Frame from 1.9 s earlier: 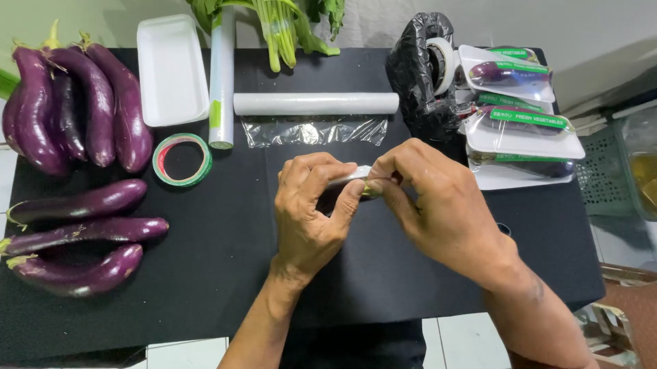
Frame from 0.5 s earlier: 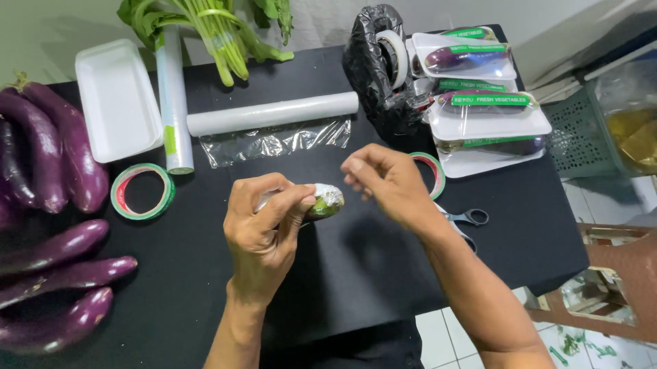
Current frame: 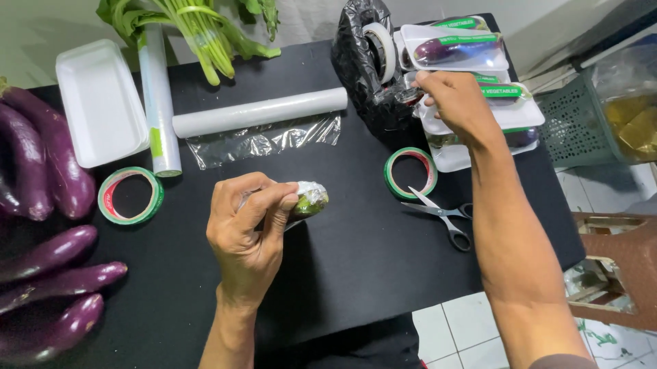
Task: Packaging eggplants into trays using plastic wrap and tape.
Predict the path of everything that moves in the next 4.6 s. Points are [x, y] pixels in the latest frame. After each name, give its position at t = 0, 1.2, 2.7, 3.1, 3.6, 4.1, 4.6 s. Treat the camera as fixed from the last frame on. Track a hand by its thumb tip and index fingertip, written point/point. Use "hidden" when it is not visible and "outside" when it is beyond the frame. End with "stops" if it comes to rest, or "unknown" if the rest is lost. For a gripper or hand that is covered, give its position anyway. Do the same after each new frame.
plastic-wrapped white tray with eggplant: [287, 203] [284, 201] [290, 227] [299, 230] [307, 223] stops
left hand: [291, 194]/[295, 187] [287, 187]/[287, 181] [329, 236]/[306, 215] [332, 238]/[317, 223] [339, 238]/[321, 211] [342, 243]/[316, 226] [341, 240]/[320, 219]
right hand: [422, 79]/[419, 87] [408, 111]/[406, 119] [340, 217]/[353, 224] [358, 241]/[377, 241] [368, 214]/[368, 220] [335, 217]/[352, 212] [340, 221]/[324, 188]

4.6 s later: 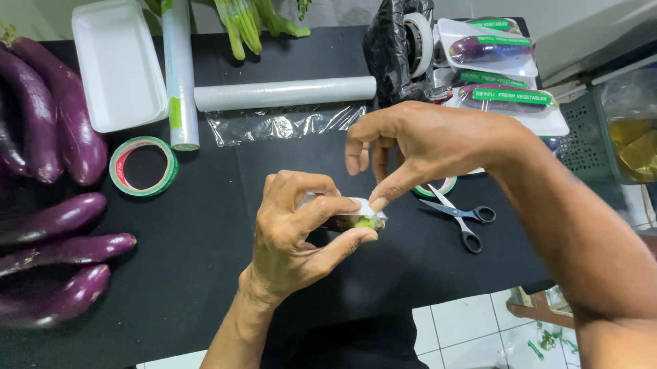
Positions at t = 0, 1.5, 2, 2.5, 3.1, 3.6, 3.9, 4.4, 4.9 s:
plastic-wrapped white tray with eggplant: [343, 215] [329, 194] [323, 190] [330, 193] [313, 211] [315, 222] [321, 210] [331, 201] [279, 189]
left hand: [375, 232]/[357, 208] [319, 184]/[322, 170] [314, 179]/[316, 167] [316, 181]/[324, 168] [298, 199]/[319, 182] [285, 201]/[317, 184] [294, 197]/[310, 176] [307, 192]/[324, 172] [209, 164]/[228, 158]
right hand: [373, 212]/[357, 177] [455, 61]/[451, 78] [440, 105]/[436, 113] [428, 110]/[429, 115] [338, 203]/[343, 208] [309, 176]/[338, 184] [314, 185]/[320, 170] [315, 178]/[314, 165] [339, 190]/[312, 187]

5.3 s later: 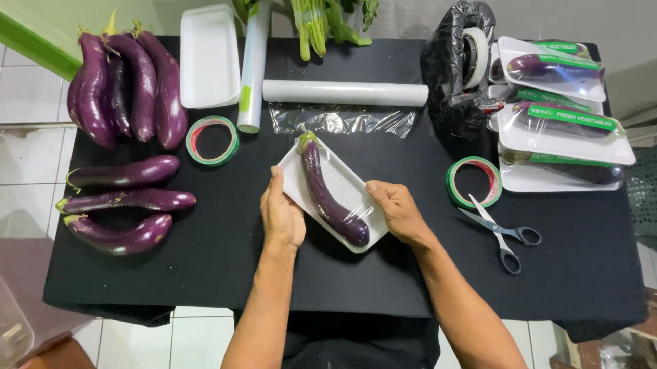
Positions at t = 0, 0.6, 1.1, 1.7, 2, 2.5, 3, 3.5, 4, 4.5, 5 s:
left hand: [275, 167]/[291, 163] [292, 196]/[314, 185] [293, 194]/[314, 186] [278, 207]/[275, 179] [291, 205]/[279, 185] [285, 209]/[273, 181] [291, 207]/[276, 198] [365, 180]/[364, 162] [465, 124]/[481, 80] [468, 121]/[493, 86] [460, 121]/[495, 108]
right hand: [369, 184]/[361, 202] [369, 185]/[362, 206] [361, 191]/[354, 206] [367, 223]/[389, 182] [367, 207]/[384, 179] [374, 188]/[394, 160] [376, 185]/[394, 160] [511, 125]/[520, 109] [487, 92]/[483, 95] [489, 122]/[480, 134] [475, 126]/[468, 137]

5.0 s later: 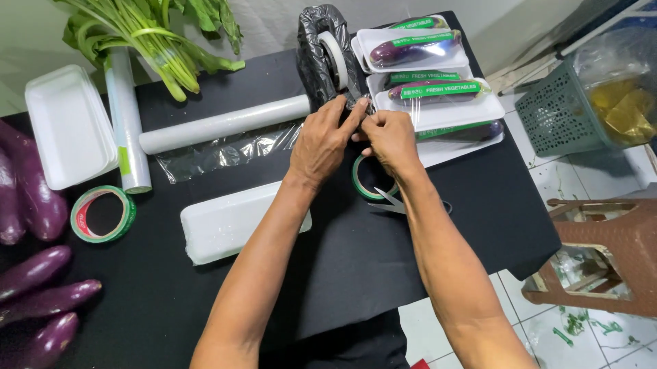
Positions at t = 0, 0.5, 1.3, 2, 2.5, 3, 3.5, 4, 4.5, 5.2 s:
left hand: [342, 119]/[367, 99] [309, 182]/[295, 149] [222, 286]/[205, 269] [185, 263]/[167, 258] [192, 266]/[172, 240] [207, 240]/[183, 233] [204, 245]/[174, 237] [356, 130]/[331, 85] [354, 111]/[361, 85] [347, 114]/[364, 97]
right hand: [360, 118]/[359, 130] [330, 174]/[322, 192] [249, 285]/[250, 279] [197, 237]/[203, 241] [195, 236]/[199, 233] [209, 231]/[204, 216] [238, 185]/[239, 180] [367, 84]/[367, 87] [369, 109]/[369, 118] [364, 113]/[367, 125]

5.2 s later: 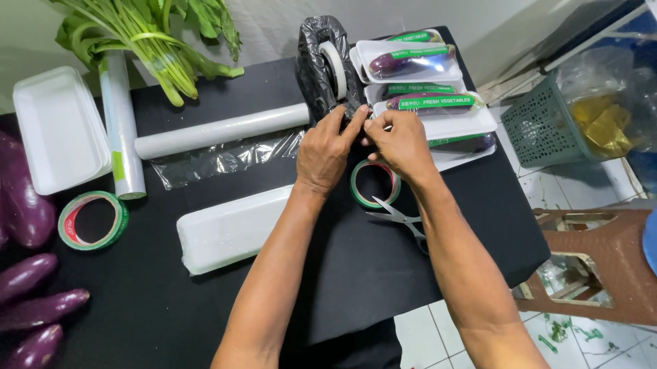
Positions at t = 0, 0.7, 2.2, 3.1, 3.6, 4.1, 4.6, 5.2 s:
left hand: [348, 123]/[366, 107] [326, 193]/[323, 166] [283, 212]/[262, 185] [354, 127]/[353, 88] [351, 126]/[366, 108] [332, 130]/[340, 97] [260, 237]/[252, 203] [241, 249]/[236, 234]
right hand: [365, 123]/[366, 135] [330, 200]/[324, 206] [289, 228]/[311, 206] [359, 99]/[359, 102] [367, 120]/[365, 128] [368, 139]/[353, 148] [265, 242]/[265, 236] [250, 256]/[255, 245]

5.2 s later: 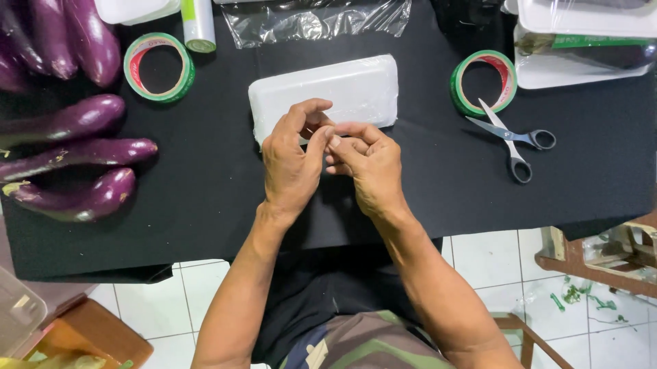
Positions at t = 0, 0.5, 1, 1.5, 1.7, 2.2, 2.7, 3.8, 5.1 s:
plastic-wrapped white tray with eggplant: [324, 100] [324, 102] [325, 99] [326, 102] [331, 95] [320, 130] [324, 123] stops
green printed tape roll: [483, 83] [483, 83] [483, 83] [483, 83] [483, 83] [483, 83] [483, 83] [453, 95] outside
left hand: [329, 127]/[330, 105] [328, 105]/[332, 89] [324, 107]/[309, 34] [271, 122]/[255, 107] [262, 131]/[250, 110] [280, 131]/[255, 103] [293, 121]/[254, 90] [429, 126]/[433, 114] outside
right hand: [332, 139]/[336, 129] [330, 116]/[329, 124] [334, 127]/[351, 154] [385, 92]/[387, 87] [392, 94]/[400, 69] [361, 133]/[364, 90] [360, 134]/[368, 88] [494, 118]/[523, 69] outside

